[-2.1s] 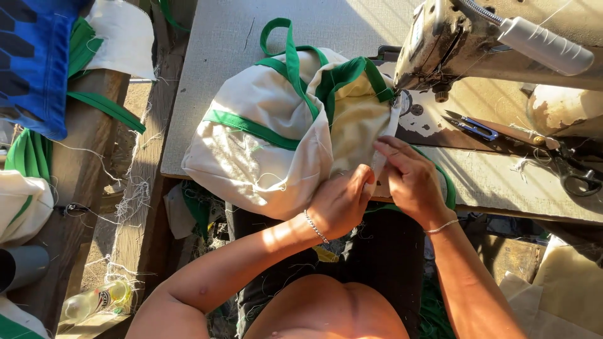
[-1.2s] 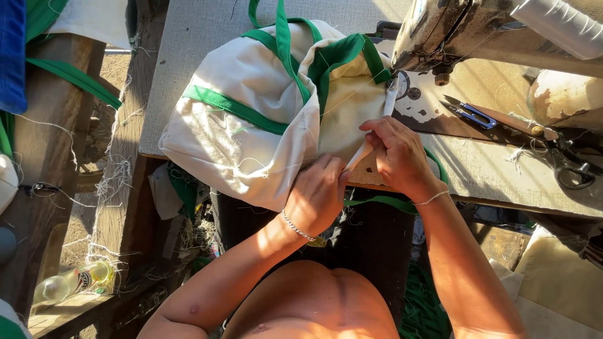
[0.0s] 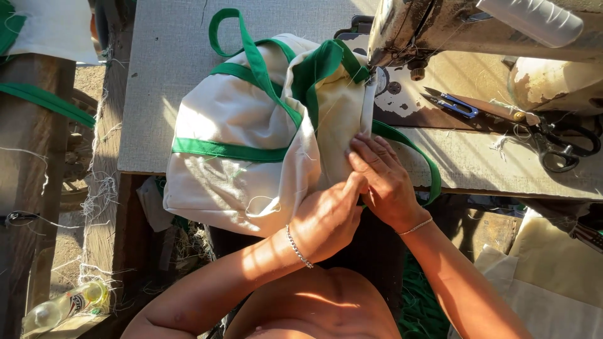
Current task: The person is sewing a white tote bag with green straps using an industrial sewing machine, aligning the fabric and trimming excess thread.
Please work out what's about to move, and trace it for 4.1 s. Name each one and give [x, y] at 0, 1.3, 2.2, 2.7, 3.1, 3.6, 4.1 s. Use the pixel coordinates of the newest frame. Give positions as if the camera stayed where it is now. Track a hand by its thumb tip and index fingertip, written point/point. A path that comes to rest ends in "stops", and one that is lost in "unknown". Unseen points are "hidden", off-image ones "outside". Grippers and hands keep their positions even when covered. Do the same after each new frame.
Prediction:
white tote bag with green straps: [269, 135] [258, 138] [282, 129] [277, 119] [273, 115] [283, 124] [284, 127]
left hand: [364, 210]/[365, 188] [326, 212]/[311, 195] [377, 162]/[383, 147] [356, 147]/[369, 139] [374, 144]/[376, 108] [373, 161]/[377, 122] [367, 165]/[373, 135]
right hand: [352, 167]/[346, 149] [323, 171]/[325, 168] [369, 192]/[359, 183] [358, 192]/[345, 181] [355, 189]/[344, 181] [361, 197]/[353, 185] [369, 204]/[357, 185]

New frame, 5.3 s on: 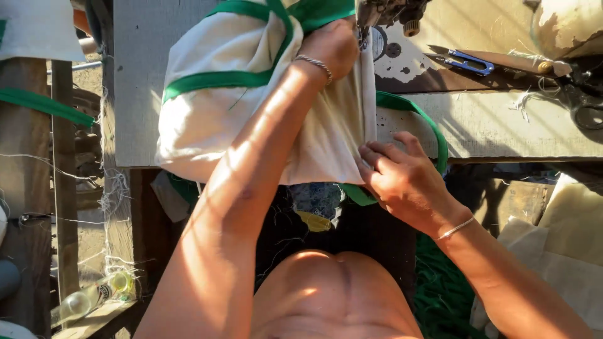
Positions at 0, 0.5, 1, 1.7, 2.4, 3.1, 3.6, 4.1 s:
white tote bag with green straps: [259, 89] [253, 97] [267, 95] [273, 83] [276, 65] [288, 69] [261, 88] [258, 101]
left hand: [352, 39]/[356, 27] [330, 28]/[346, 21] [352, 126]/[368, 104] [344, 119]/[364, 97] [345, 107]/[365, 81] [296, 101]/[276, 83] [341, 211]/[328, 191] [305, 105]/[306, 75]
right hand: [364, 169]/[357, 158] [359, 174]/[361, 167] [366, 176]/[348, 167] [373, 163]/[351, 150] [364, 150]/[349, 132] [352, 149]/[351, 137] [356, 163]/[340, 148] [354, 160]/[336, 148]

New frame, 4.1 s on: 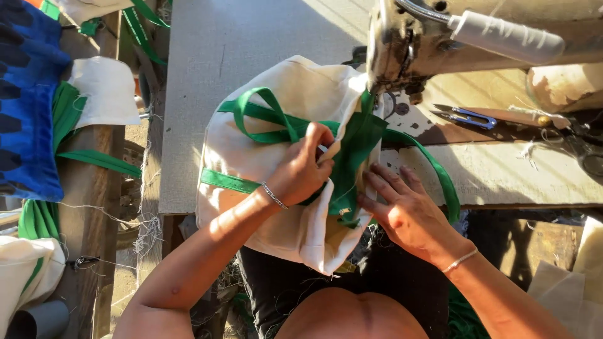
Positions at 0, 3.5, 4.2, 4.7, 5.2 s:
left hand: [328, 162]/[329, 138] [356, 159]/[364, 127] [362, 168]/[368, 126] [363, 163]/[367, 130] [364, 160]/[367, 128]

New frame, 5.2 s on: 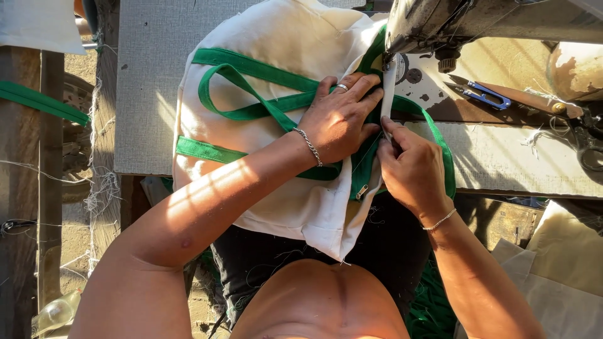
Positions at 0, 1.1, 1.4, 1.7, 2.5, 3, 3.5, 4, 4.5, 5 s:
left hand: [373, 130]/[383, 93] [341, 114]/[348, 81] [334, 108]/[341, 82] [370, 134]/[390, 100] [386, 149]/[381, 93] [381, 148]/[381, 93] [345, 129]/[334, 118] [341, 120]/[334, 112] [344, 107]/[329, 75] [330, 102]/[335, 59]
right hand: [384, 140]/[381, 117] [381, 120]/[384, 95] [382, 120]/[383, 99] [381, 117]/[385, 106] [382, 115]/[384, 95] [379, 118]/[379, 100] stops

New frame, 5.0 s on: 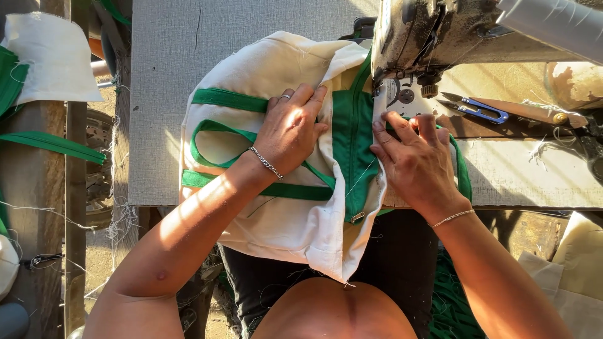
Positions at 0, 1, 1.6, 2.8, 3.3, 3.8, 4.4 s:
white tote bag with green straps: [285, 153] [283, 153] [285, 150] [285, 144] [294, 150] [296, 138] [299, 137]
left hand: [324, 127]/[326, 87] [369, 139]/[375, 112] [366, 139]/[377, 118] [359, 278]/[347, 229] [367, 285]/[349, 233] [328, 257]/[360, 216] [359, 273]/[370, 218]

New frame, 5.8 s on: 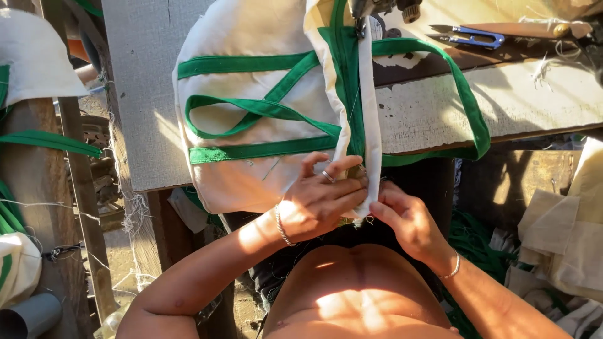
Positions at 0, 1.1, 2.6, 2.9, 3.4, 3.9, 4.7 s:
white tote bag with green straps: [280, 105] [273, 121] [288, 107] [292, 104] [273, 79] [278, 92] [281, 97]
left hand: [357, 200]/[365, 196] [358, 120]/[362, 84] [355, 117]/[368, 86] [352, 108]/[369, 82] [322, 147]/[334, 116] [353, 183]/[363, 143] [319, 2]/[304, 16]
right hand: [374, 200]/[370, 204] [367, 216]/[359, 179] [395, 194]/[366, 169] [389, 184]/[369, 168] [347, 188]/[338, 163] [373, 191]/[363, 166] [378, 183]/[367, 166]

